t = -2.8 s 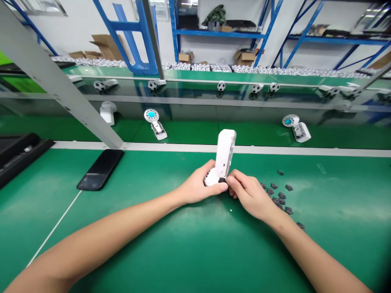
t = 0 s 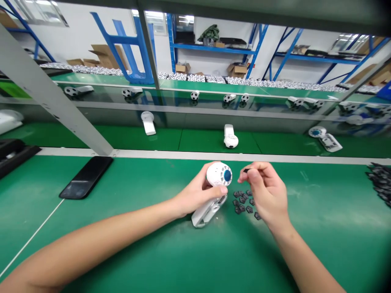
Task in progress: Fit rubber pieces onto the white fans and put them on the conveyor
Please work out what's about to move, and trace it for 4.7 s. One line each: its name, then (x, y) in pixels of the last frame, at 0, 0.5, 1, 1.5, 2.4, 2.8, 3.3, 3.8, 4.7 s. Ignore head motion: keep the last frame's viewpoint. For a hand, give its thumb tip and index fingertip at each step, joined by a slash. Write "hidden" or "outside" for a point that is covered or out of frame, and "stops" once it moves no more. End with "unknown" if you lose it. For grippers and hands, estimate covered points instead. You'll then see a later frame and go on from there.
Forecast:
white handheld fan: (212, 195) (203, 198) (200, 201) (200, 200) (195, 194) (196, 195) (210, 182) (212, 183) (210, 179)
black rubber piece: (246, 170) (217, 184) (217, 186) (216, 183) (205, 175) (208, 177) hidden hidden hidden
black rubber piece: hidden hidden hidden hidden (238, 207) (225, 195) (224, 188) (221, 186) hidden
left hand: (230, 190)/(222, 166) (213, 171)/(216, 171) (223, 188)/(215, 175) (222, 187)/(215, 173) (204, 164)/(205, 168) (207, 166)/(208, 165) (220, 188)/(217, 164) (226, 200)/(219, 168) (224, 183)/(219, 173)
right hand: (246, 170)/(246, 173) (218, 186)/(219, 188) (219, 186)/(225, 192) (222, 184)/(223, 190) (242, 206)/(243, 205) (225, 193)/(222, 192) (224, 191)/(223, 196) (217, 189)/(224, 196) (234, 197)/(233, 201)

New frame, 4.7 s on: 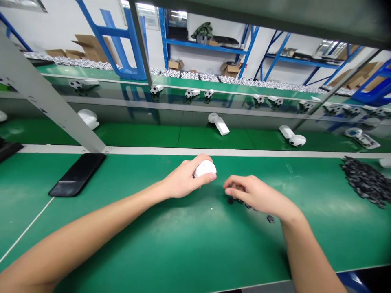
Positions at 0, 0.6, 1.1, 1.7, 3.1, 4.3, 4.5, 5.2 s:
white handheld fan: (205, 170) (204, 170) (201, 169) (199, 170) (194, 159) (197, 163) (197, 164) (194, 157)
black rubber piece: hidden (228, 194) (217, 186) (211, 184) hidden hidden hidden hidden
left hand: (217, 175)/(213, 167) (212, 188)/(216, 166) (210, 188)/(209, 162) (216, 196)/(210, 167) (207, 182)/(204, 164) (207, 178)/(207, 174) (206, 175)/(208, 167) (206, 181)/(201, 164)
right hand: (227, 188)/(226, 193) (232, 201)/(228, 200) (218, 188)/(216, 190) (209, 187)/(217, 194) (224, 181)/(223, 185) (232, 176)/(231, 179) (236, 182)/(238, 185) (230, 176)/(235, 184)

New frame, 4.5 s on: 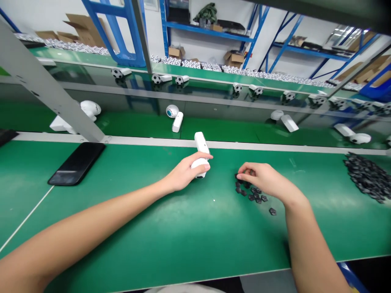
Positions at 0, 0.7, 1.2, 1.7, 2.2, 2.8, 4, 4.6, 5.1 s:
white handheld fan: (202, 155) (197, 148) (201, 154) (207, 155) (205, 153) (226, 159) (218, 121) stops
white handheld fan: (86, 114) (86, 114) (86, 114) (86, 114) (86, 114) (86, 114) (214, 141) (214, 175) (205, 170)
black rubber piece: (237, 176) (235, 171) (210, 172) hidden hidden hidden hidden hidden hidden
left hand: (210, 166)/(211, 158) (209, 172)/(204, 155) (211, 179)/(210, 161) (212, 181)/(214, 165) (210, 177)/(210, 168) (214, 178)/(214, 168) (203, 135)/(208, 144) (228, 191)/(221, 185) (225, 183)/(219, 176)
right hand: (239, 175)/(241, 178) (233, 169)/(238, 177) (209, 174)/(212, 175) (209, 174)/(217, 180) (229, 162)/(218, 157) (244, 156)/(236, 147) (241, 164)/(244, 139) (241, 177)/(242, 179) (235, 183)/(242, 185)

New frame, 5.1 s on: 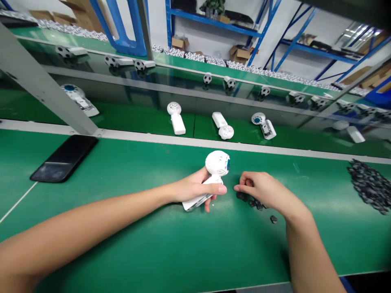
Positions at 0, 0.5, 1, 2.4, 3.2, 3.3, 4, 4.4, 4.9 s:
white handheld fan: (209, 181) (204, 183) (203, 185) (204, 186) (219, 175) (220, 175) (220, 175) (214, 174) (205, 168)
black rubber piece: hidden (240, 191) (221, 175) hidden hidden hidden hidden hidden hidden
black rubber piece: hidden hidden hidden (238, 193) (226, 179) (226, 179) hidden hidden hidden
black rubber piece: hidden hidden hidden hidden hidden hidden hidden (244, 189) (228, 175)
left hand: (228, 190)/(220, 180) (224, 172)/(219, 166) (219, 164)/(217, 161) (222, 166)/(213, 163) (230, 192)/(222, 156) (233, 193)/(221, 157) (232, 185)/(224, 165) (220, 191)/(230, 167) (210, 187)/(219, 165)
right hand: (236, 187)/(244, 190) (239, 186)/(242, 193) (222, 175)/(225, 180) (239, 196)/(245, 202) (225, 182)/(229, 193) (224, 181)/(227, 192) (245, 184)/(246, 184) (243, 188)/(245, 190) (230, 178)/(230, 183)

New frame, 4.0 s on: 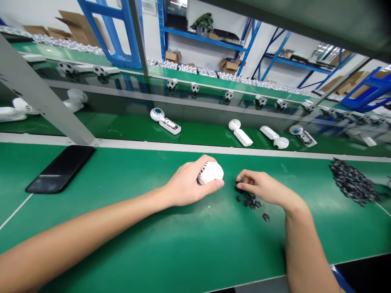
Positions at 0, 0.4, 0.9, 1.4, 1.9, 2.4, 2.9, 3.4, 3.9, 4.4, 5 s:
white handheld fan: (210, 173) (208, 173) (201, 169) (200, 166) (200, 167) (202, 168) (201, 162) (198, 155) (199, 157) (200, 160) (204, 157)
black rubber piece: hidden (237, 190) (222, 178) (211, 181) hidden hidden hidden hidden hidden hidden hidden
black rubber piece: hidden hidden hidden hidden hidden hidden (248, 183) (215, 180) hidden hidden hidden
left hand: (224, 185)/(218, 167) (215, 192)/(222, 169) (206, 190)/(213, 168) (217, 196)/(211, 163) (218, 194)/(211, 165) (213, 180)/(210, 165) (209, 180)/(206, 160) (208, 184)/(213, 166) (216, 193)/(213, 171) (210, 176)/(209, 172) (206, 182)/(203, 152)
right hand: (238, 185)/(239, 186) (237, 189)/(239, 191) (224, 180)/(224, 185) (208, 184)/(214, 190) (208, 183)/(210, 164) (244, 166)/(242, 171) (247, 181)/(257, 189) (215, 182)/(219, 189) (205, 183)/(212, 191) (236, 169)/(234, 175) (239, 184)/(241, 184)

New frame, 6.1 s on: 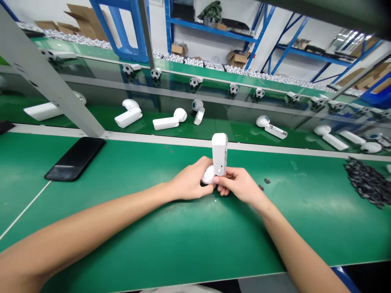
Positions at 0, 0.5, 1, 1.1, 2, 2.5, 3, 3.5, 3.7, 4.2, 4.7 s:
white handheld fan: (217, 160) (218, 163) (212, 153) (214, 152) (216, 109) (244, 112) stops
white handheld fan: (170, 120) (170, 120) (170, 120) (170, 120) (170, 120) (246, 118) (241, 187) (226, 179) (224, 179) (218, 178) (216, 176)
black rubber piece: hidden hidden hidden hidden hidden hidden hidden hidden (255, 181) (227, 168) (224, 164)
left hand: (213, 187)/(219, 171) (213, 187)/(219, 172) (217, 183)/(219, 168) (217, 178)/(217, 168) (205, 118)/(200, 110) (231, 128)/(228, 116) (249, 197)/(243, 191) (235, 170)/(225, 161) (232, 164)/(226, 161) (226, 158)/(222, 158) (236, 168)/(222, 157)
right hand: (213, 181)/(215, 184) (213, 182)/(217, 184) (215, 173)/(218, 184) (220, 170)/(218, 183) (248, 165)/(244, 169) (250, 173)/(250, 171) (260, 157)/(242, 158) (251, 187)/(253, 187) (252, 178)/(253, 183) (227, 169)/(227, 172) (226, 166)/(231, 171)

